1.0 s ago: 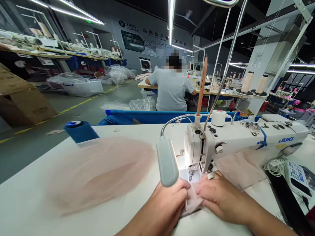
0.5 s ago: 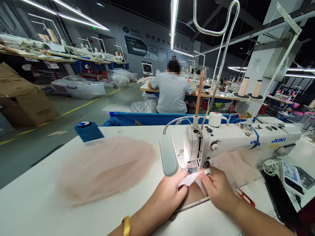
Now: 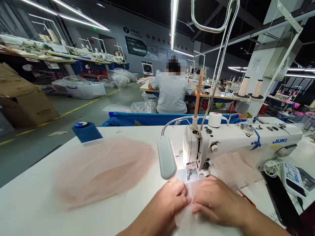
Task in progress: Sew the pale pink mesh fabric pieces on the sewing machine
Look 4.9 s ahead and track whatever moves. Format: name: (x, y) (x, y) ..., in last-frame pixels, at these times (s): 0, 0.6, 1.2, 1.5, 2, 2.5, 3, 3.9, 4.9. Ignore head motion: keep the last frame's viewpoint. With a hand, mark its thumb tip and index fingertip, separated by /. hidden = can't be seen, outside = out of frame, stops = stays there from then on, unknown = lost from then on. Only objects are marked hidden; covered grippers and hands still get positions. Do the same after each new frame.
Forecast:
pale pink mesh fabric piece: (190, 205) (189, 196) (189, 184) (190, 199) (190, 193) (189, 194) (190, 184) (187, 196) (192, 194)
left hand: (188, 197)/(185, 213) (178, 191)/(183, 200) (180, 187)/(181, 197) (181, 202)/(185, 216) (180, 194)/(186, 200) (178, 196)/(187, 202) (182, 184)/(185, 191) (178, 194)/(180, 208) (181, 192)/(187, 197)
right hand: (188, 210)/(201, 211) (185, 224)/(197, 203) (198, 177)/(196, 187) (188, 216)/(199, 209) (188, 214)/(193, 201) (190, 205)/(197, 200) (189, 195)/(193, 182) (200, 199)/(200, 206) (206, 190)/(199, 192)

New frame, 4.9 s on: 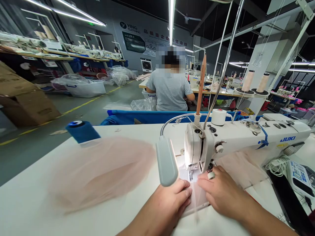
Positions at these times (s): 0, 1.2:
right hand: (209, 190)/(202, 193) (203, 193)/(195, 196)

